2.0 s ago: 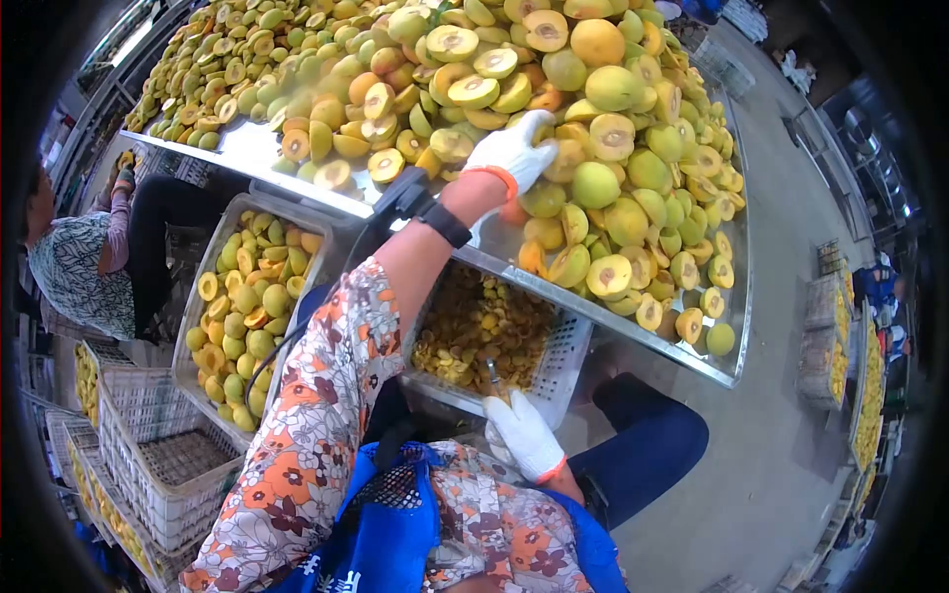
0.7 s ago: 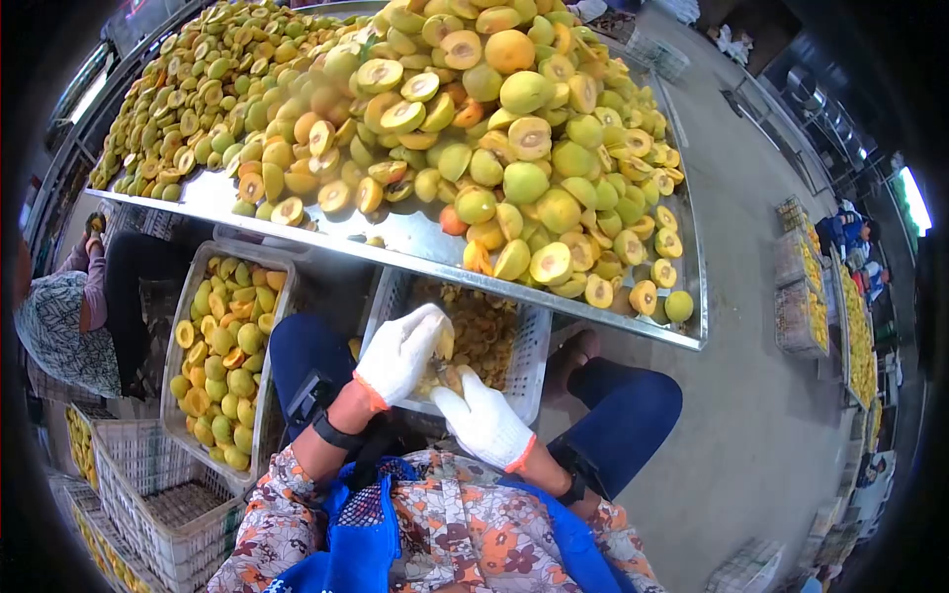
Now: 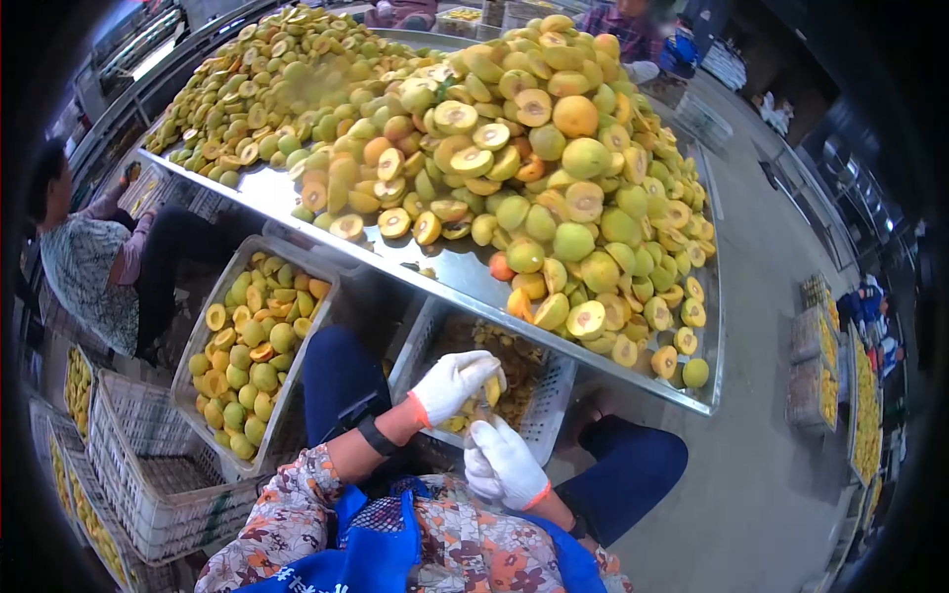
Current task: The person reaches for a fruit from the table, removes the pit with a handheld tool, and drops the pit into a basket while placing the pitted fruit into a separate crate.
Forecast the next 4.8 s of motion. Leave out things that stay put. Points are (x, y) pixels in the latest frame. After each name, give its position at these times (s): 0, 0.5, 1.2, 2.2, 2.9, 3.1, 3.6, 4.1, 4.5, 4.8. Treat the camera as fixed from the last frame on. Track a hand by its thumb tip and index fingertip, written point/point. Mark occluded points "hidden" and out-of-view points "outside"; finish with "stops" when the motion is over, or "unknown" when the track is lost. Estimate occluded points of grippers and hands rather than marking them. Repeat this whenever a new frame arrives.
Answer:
pitting tool with wooden handle: (483, 417) (475, 418) (462, 407) (493, 414) (483, 410) (492, 411) (499, 415) (529, 389) (497, 396) (496, 400)
yellow-green peach half: (488, 388) (482, 387) (473, 375) hidden hidden hidden hidden hidden hidden hidden
yellow-green peach half: hidden hidden hidden hidden hidden hidden (498, 163) (467, 341) (480, 355) (484, 364)
left hand: (494, 369)/(499, 386) (483, 363)/(495, 382) (464, 347)/(483, 365) (219, 376)/(219, 366) (210, 388)/(192, 377) (195, 358)/(187, 355) (487, 186)/(488, 150) (455, 357)/(474, 319) (468, 344)/(493, 324) (470, 350)/(495, 341)
right hand: (475, 429)/(472, 431) (479, 423)/(470, 439) (467, 416)/(460, 433) (503, 415)/(484, 429) (482, 417)/(479, 430) (489, 420)/(486, 431) (492, 434)/(496, 447) (515, 414)/(514, 413) (482, 425)/(480, 408) (484, 430)/(477, 414)

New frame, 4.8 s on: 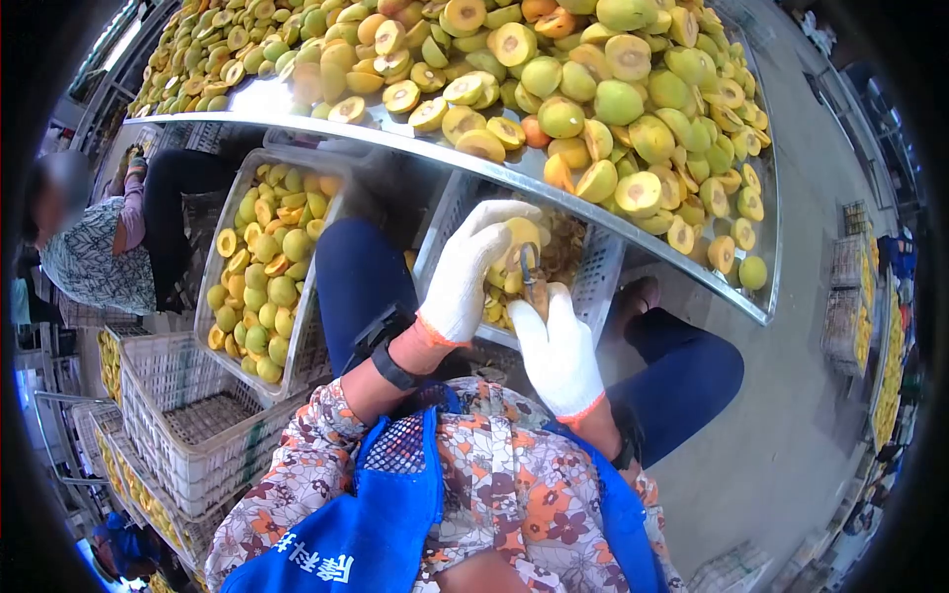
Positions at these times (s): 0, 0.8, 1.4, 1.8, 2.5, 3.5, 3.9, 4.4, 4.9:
pitting tool with wooden handle: (535, 289) (528, 293) (526, 307) (541, 304) (523, 327) (512, 320) (500, 298) (535, 297) (519, 297)
yellow-green peach half: (517, 243) (509, 249) (523, 269) (523, 266) (533, 292) (537, 271) (477, 222) (240, 261) hidden
peach pit with yellow flesh: hidden hidden hidden hidden hidden hidden (517, 280) (539, 277) (518, 278)
left hand: (498, 225)/(531, 214) (486, 229)/(519, 222) (520, 261)/(543, 254) (537, 257)/(542, 243) (521, 268)/(537, 271) (522, 251)/(549, 249) (434, 184)/(492, 195) (233, 260)/(228, 255) (239, 335)/(223, 335)
right hand: (521, 327)/(512, 307) (512, 339)/(505, 310) (513, 334)/(509, 331) (523, 328)/(528, 316) (520, 345)/(515, 361) (530, 318)/(509, 348) (509, 321)/(497, 341) (534, 315)/(531, 323) (518, 313)/(517, 323)

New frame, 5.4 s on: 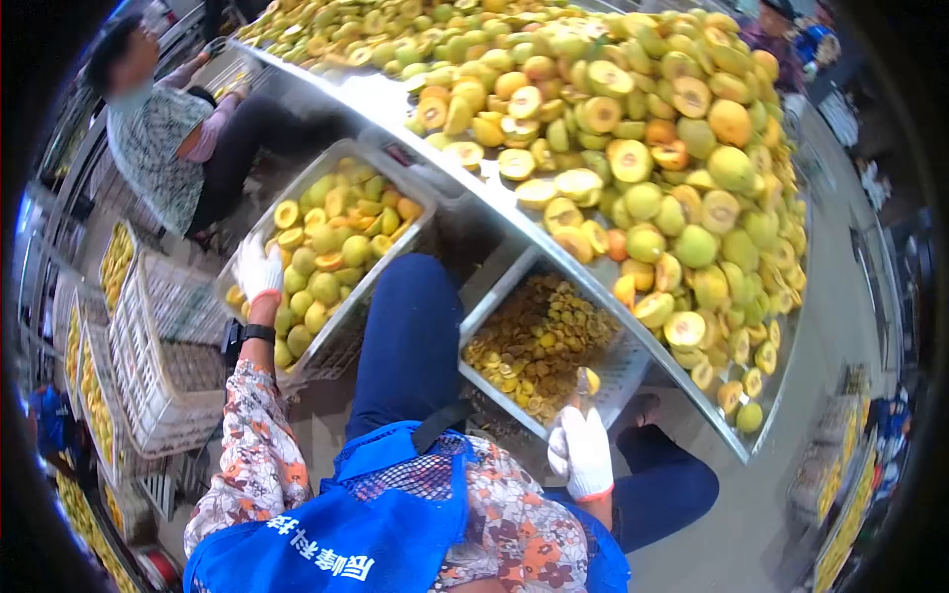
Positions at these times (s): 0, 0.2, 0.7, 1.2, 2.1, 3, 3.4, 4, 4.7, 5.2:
pitting tool with wooden handle: (583, 397) (584, 398) (583, 407) (594, 406) (603, 385) (590, 386) (591, 389) (568, 400) (553, 413) (557, 407)
yellow-green peach half: hidden hidden (631, 173) (578, 322) (567, 356) (561, 376) (561, 358) (573, 364) (559, 366) (565, 369)
peach pit with yellow flesh: (590, 381) (592, 379) (590, 388) (605, 389) (613, 368) (607, 359) hidden hidden hidden hidden
left hand: (276, 249)/(261, 237) (451, 172)/(451, 145) (615, 181)/(631, 159) (586, 315)/(596, 293) (569, 331)/(587, 333) (569, 358)/(585, 356) (561, 330)/(579, 334) (573, 351)/(580, 354) (571, 370)/(573, 369) (577, 369)/(587, 366)
right hand: (570, 410)/(569, 420) (570, 410)/(569, 419) (565, 417)/(567, 427) (579, 422)/(575, 423) (588, 400)/(577, 395) (584, 396)/(573, 390) (578, 403)/(574, 399) (547, 418)/(549, 405) (564, 415)/(542, 430) (578, 403)/(544, 422)

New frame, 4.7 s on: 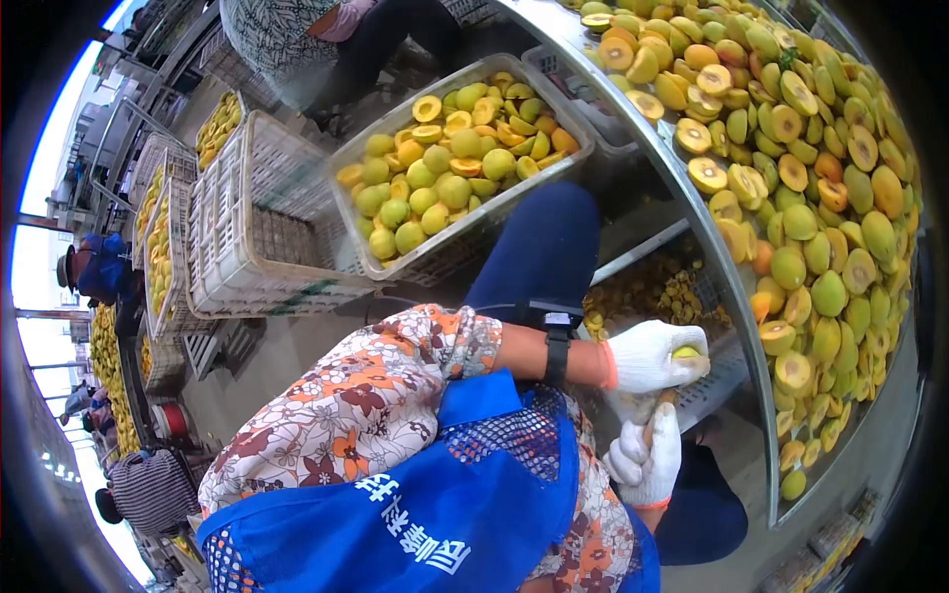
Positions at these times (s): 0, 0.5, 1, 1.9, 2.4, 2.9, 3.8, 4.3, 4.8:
pitting tool with wooden handle: (663, 403) (673, 399) (657, 380) (679, 379) (701, 384) (711, 412) (691, 390) (674, 397) (694, 392)
yellow-green peach half: (687, 357) (696, 363) (681, 330) hidden hidden hidden hidden hidden hidden
yellow-green peach half: hidden hidden hidden hidden hidden (797, 258) (703, 354) (696, 359) (713, 348)
left hand: (698, 366)/(696, 365) (709, 368)/(716, 369) (691, 348)/(709, 342) (413, 175)/(391, 153) (649, 157)/(656, 126) (786, 283)/(804, 245) (704, 326)/(705, 340) (715, 346)/(701, 344) (724, 366)/(729, 346)
right hand: (671, 409)/(646, 416) (691, 402)/(659, 410) (683, 389)/(632, 403) (697, 380)/(662, 388) (692, 396)/(677, 402) (698, 422)/(686, 425) (670, 395)/(692, 389) (661, 396)/(679, 390) (691, 400)/(676, 407)

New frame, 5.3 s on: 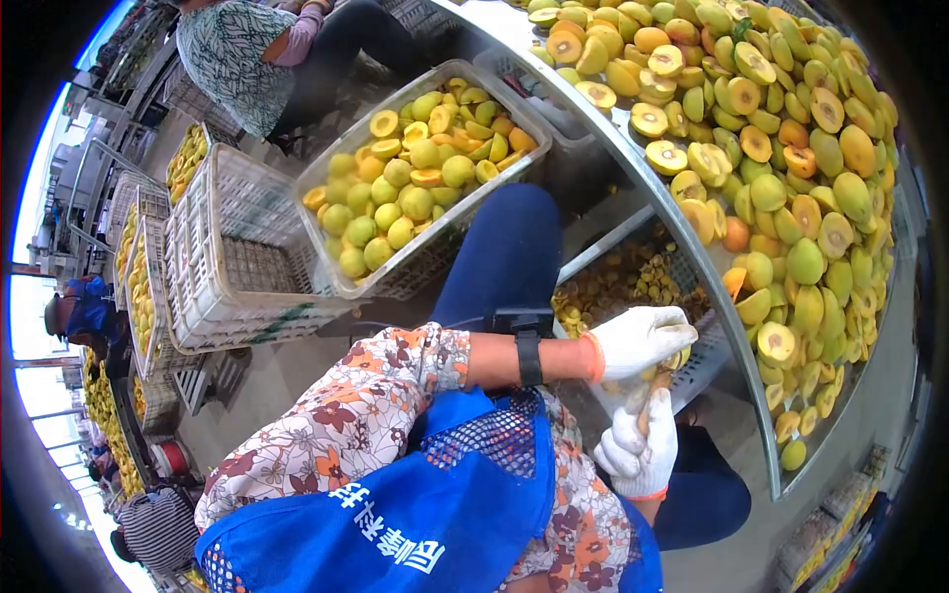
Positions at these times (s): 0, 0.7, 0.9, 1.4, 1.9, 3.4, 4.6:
pitting tool with wooden handle: (657, 388) (651, 377) (653, 378) (658, 379) (657, 369) (686, 384) (674, 383)
yellow-green peach half: (675, 354) (667, 344) (671, 345) (682, 339) (460, 98) hidden hidden
yellow-green peach half: hidden hidden hidden hidden hidden (684, 339) (702, 350)
peach pit with yellow flesh: hidden hidden hidden (663, 343) (669, 341) (706, 362) hidden
left hand: (690, 342)/(684, 346) (676, 328)/(671, 338) (678, 325)/(675, 335) (697, 293)/(705, 334) (439, 76)/(463, 86) (703, 310)/(702, 315) (709, 323)/(707, 333)
right hand: (660, 393)/(639, 402) (651, 379)/(637, 393) (656, 383)/(640, 395) (673, 388)/(643, 405) (664, 376)/(641, 386) (668, 398)/(659, 399) (638, 409)/(643, 389)

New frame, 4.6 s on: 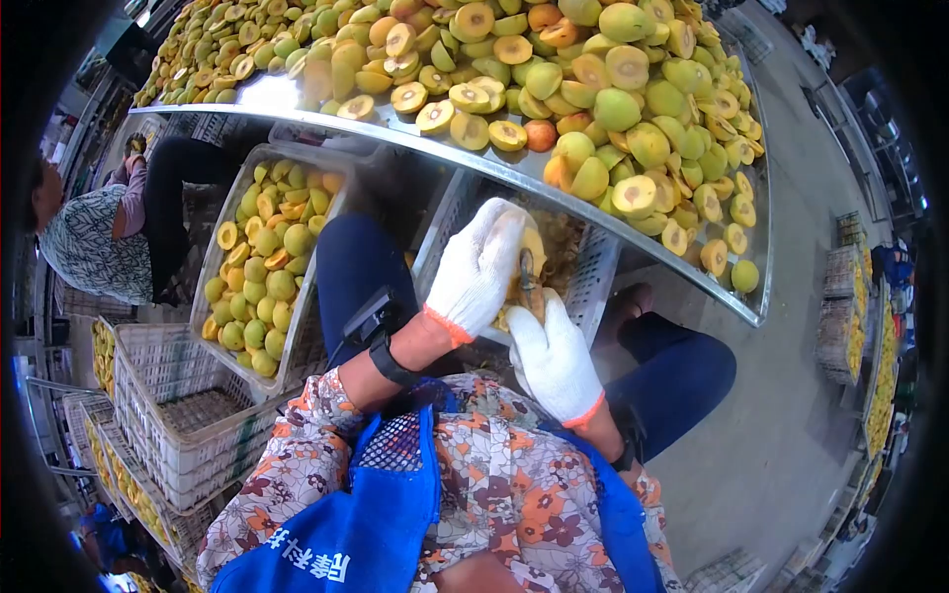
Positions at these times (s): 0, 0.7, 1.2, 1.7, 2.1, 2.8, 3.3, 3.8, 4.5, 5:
pitting tool with wooden handle: (531, 294) (527, 300) (546, 312) (531, 302) (539, 300) (556, 287) (554, 297) (564, 294) (559, 300) (554, 297)
yellow-green peach half: (528, 249) (535, 265) (306, 170) hidden hidden hidden hidden hidden hidden hidden
yellow-green peach half: hidden hidden hidden hidden (481, 89) (552, 238) (546, 246) (556, 252) (556, 261) (549, 259)
left hand: (512, 223)/(525, 232) (527, 223)/(546, 235) (290, 158)/(295, 155) (318, 147)/(313, 131) (478, 104)/(467, 75) (529, 267)/(552, 191) (535, 254)/(542, 192) (542, 268)/(547, 210) (546, 275)/(562, 224) (556, 249)/(557, 241)
right hand: (513, 336)/(504, 317) (541, 303)/(520, 329) (558, 305)/(535, 328) (538, 306)/(524, 321) (538, 319)/(529, 336) (542, 315)/(556, 301) (539, 331)/(534, 311) (545, 313)/(562, 301) (545, 312)/(555, 299) (536, 313)/(542, 300)

